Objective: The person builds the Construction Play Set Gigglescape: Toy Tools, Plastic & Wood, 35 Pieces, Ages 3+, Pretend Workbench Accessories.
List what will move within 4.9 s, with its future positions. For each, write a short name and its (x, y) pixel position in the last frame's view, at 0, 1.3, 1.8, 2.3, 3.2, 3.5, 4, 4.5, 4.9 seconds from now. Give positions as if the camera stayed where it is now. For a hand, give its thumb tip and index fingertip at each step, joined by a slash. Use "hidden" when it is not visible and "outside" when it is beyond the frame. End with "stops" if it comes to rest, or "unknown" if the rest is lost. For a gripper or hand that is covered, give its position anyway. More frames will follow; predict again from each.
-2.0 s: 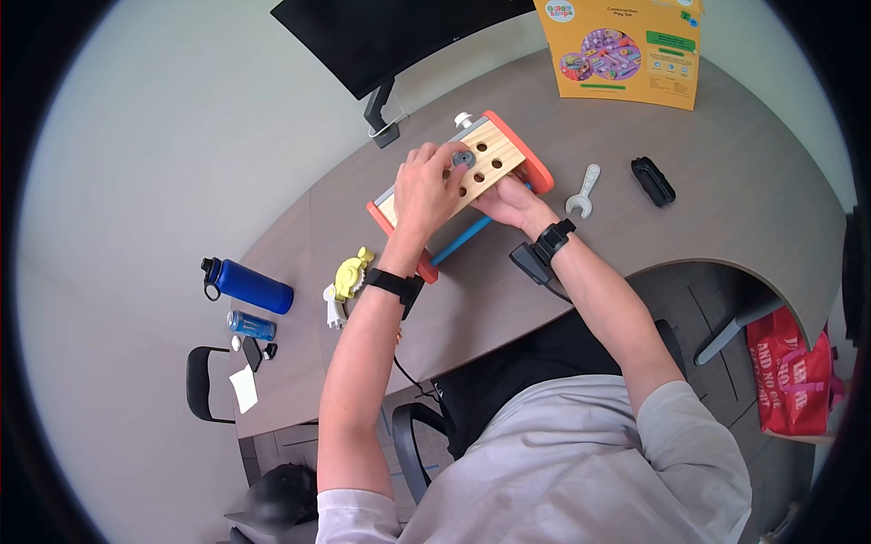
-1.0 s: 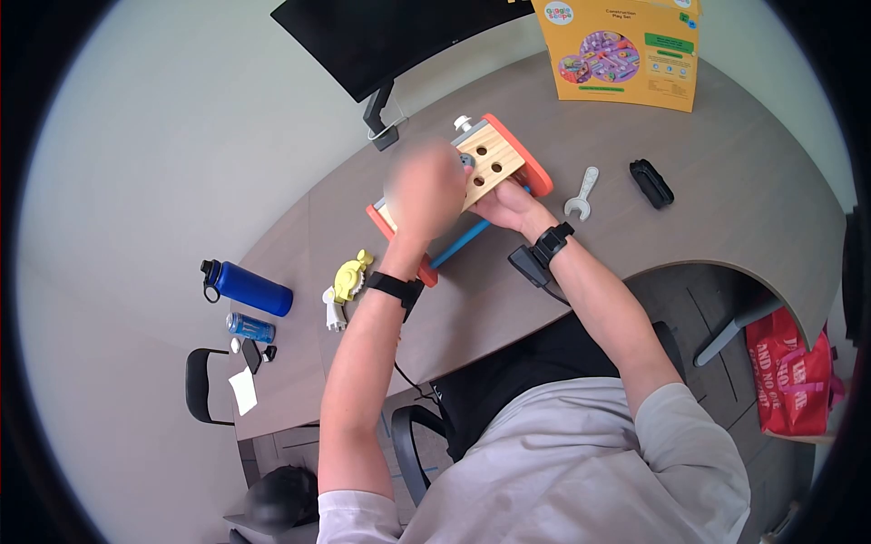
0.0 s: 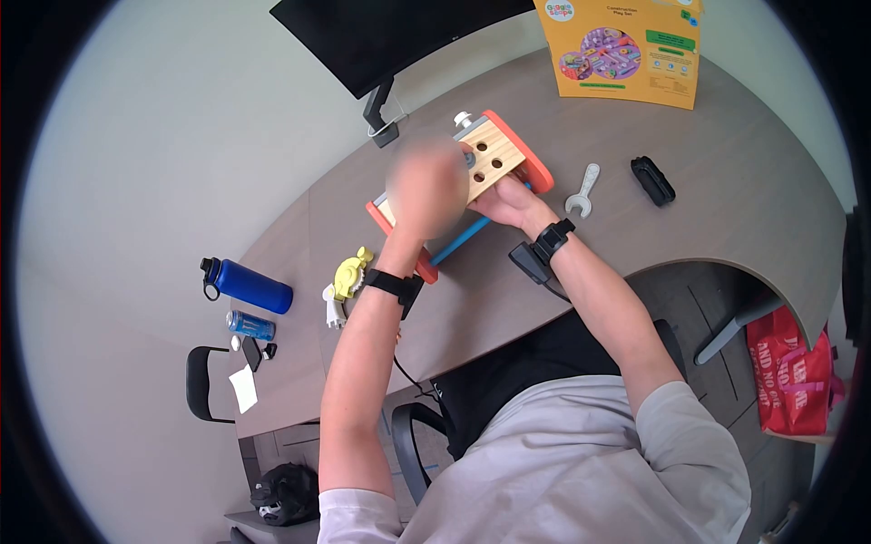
wooden toy workbench with orange ends: (460, 194) (463, 195) (459, 200) (449, 203) (448, 211) stops
gray toy screw: (468, 159) (468, 160) (471, 173) (475, 190) (480, 218) stops
long white toy bolt: hidden hidden hidden (369, 318) (369, 318) (369, 318) (372, 312) (402, 300) (399, 282)
left hand: (459, 161)/(460, 144) (458, 166)/(459, 155) (467, 179)/(467, 161) (472, 224)/(489, 205) (374, 259)/(370, 252) (379, 312)/(371, 304) (385, 318)/(381, 301) (433, 308)/(429, 284) (419, 306)/(404, 273)
right hand: (476, 151)/(454, 152) (477, 156)/(458, 157) (495, 210)/(487, 214) (525, 198)/(524, 197) (526, 216)/(519, 209) (519, 229)/(511, 220) (513, 242)/(501, 232) (443, 307)/(431, 270) (452, 280)/(446, 251)

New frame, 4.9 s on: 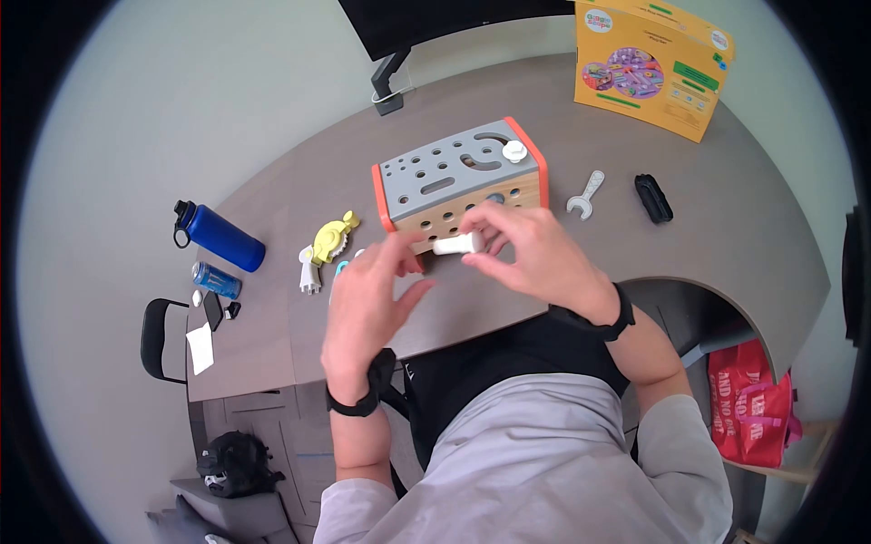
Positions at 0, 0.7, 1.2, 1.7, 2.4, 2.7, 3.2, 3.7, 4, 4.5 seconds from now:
long white toy bolt: (459, 243) (462, 241) (452, 255) (457, 232) (454, 238) (450, 238) (445, 229) stops
orange toy gear: hidden (370, 304) (386, 265) (445, 223) (452, 243) (445, 239) (432, 226) (424, 224) stops
left hand: (422, 280)/(414, 243) (367, 317)/(351, 294) (388, 267)/(379, 257) (444, 224)/(450, 208) (414, 210)/(410, 188) (439, 220)/(421, 188) (445, 236)/(423, 186) (445, 229)/(422, 187) (444, 224)/(422, 186) (433, 229)/(423, 186)
right hand: (469, 257)/(469, 226) (487, 244)/(488, 219) (479, 268)/(474, 240) (463, 245)/(472, 219) (471, 244)/(463, 220) (462, 241)/(460, 220) (461, 227)/(459, 192) (460, 227)/(456, 177) stops

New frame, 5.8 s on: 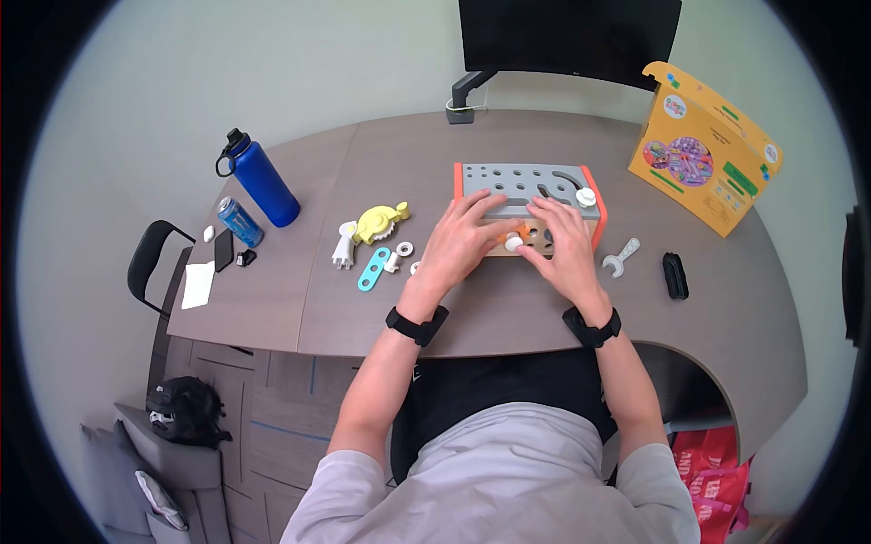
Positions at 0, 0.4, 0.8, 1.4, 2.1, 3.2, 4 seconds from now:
long white toy bolt: (514, 243) (514, 243) (567, 225) stops
orange toy gear: (514, 234) (514, 233) (559, 223) stops
short white toy bolt: (392, 262) (392, 262) (392, 262) hidden hidden (392, 263) (506, 266)
left hand: (491, 238)/(520, 216) (492, 238)/(516, 217) (489, 225)/(491, 186) (480, 214)/(479, 193) (447, 205)/(456, 181) (392, 260)/(388, 240) (498, 266)/(497, 238)
right hand: (521, 244)/(532, 202) (521, 242)/(532, 202) (543, 242)/(549, 209) (563, 244)/(571, 239) (555, 274)/(560, 232) (543, 292)/(534, 229) (510, 279)/(510, 252)

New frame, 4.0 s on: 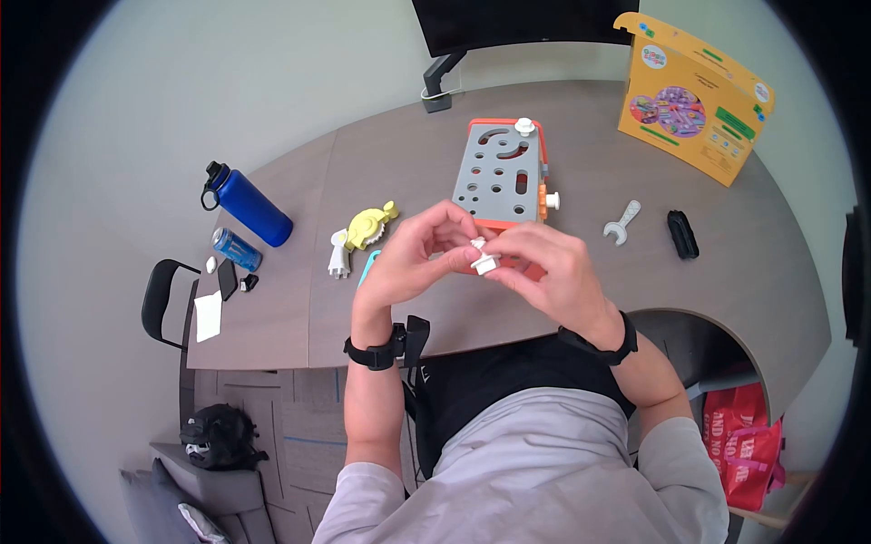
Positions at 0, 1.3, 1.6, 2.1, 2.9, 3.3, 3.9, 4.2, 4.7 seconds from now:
wooden toy workbench with orange ends: (501, 190) (500, 201) (497, 197) (509, 204) (510, 147) (511, 152) (505, 155) stops
short white toy bolt: (483, 258) (466, 247) (477, 87) (477, 87) (477, 87) (477, 87) (477, 87) (477, 87) (470, 85)
white round toy nut: (413, 267) (413, 267) (413, 267) (413, 267) (413, 267) (413, 267) (415, 265) (435, 259) hidden
left hand: (478, 258)/(474, 228) (455, 248)/(448, 229) (457, 248)/(442, 210) (448, 225)/(439, 173) (460, 121)/(461, 93) (458, 106)/(457, 91) (414, 263)/(410, 250) (435, 257)/(430, 247) (478, 150)/(488, 146)
right hand: (493, 270)/(487, 242) (545, 267)/(561, 255) (536, 268)/(553, 262) (555, 255)/(571, 263) (557, 101)/(557, 148) (552, 94)/(557, 139) (574, 120)/(578, 138) (535, 112)/(547, 112) (476, 141)/(472, 86)

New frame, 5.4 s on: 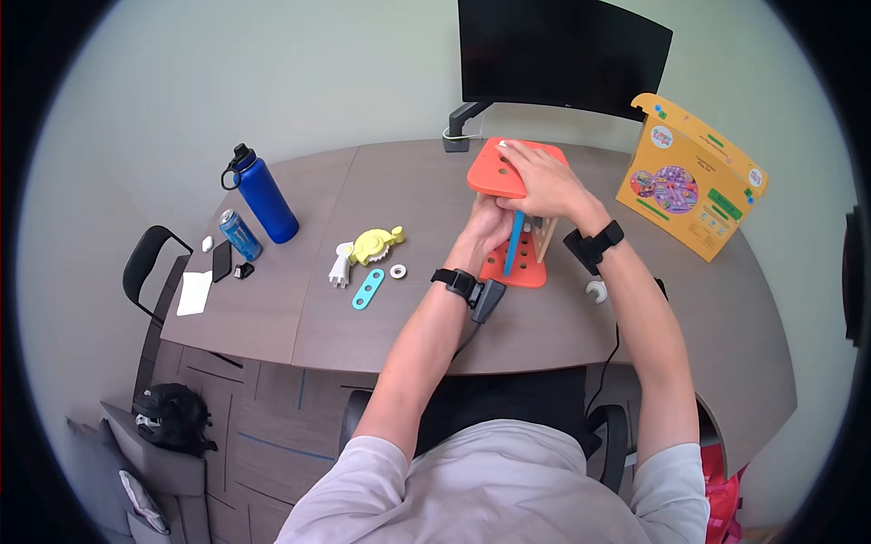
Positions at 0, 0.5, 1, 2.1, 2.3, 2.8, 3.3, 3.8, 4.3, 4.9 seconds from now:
right hand: (506, 202)/(501, 143) (491, 204)/(512, 143) (490, 204)/(516, 145) (523, 146)/(510, 138) (525, 148)/(506, 136) (514, 143)/(507, 138) (498, 141)/(511, 137) (498, 143)/(509, 137) (495, 142)/(522, 146) (498, 143)/(522, 147)

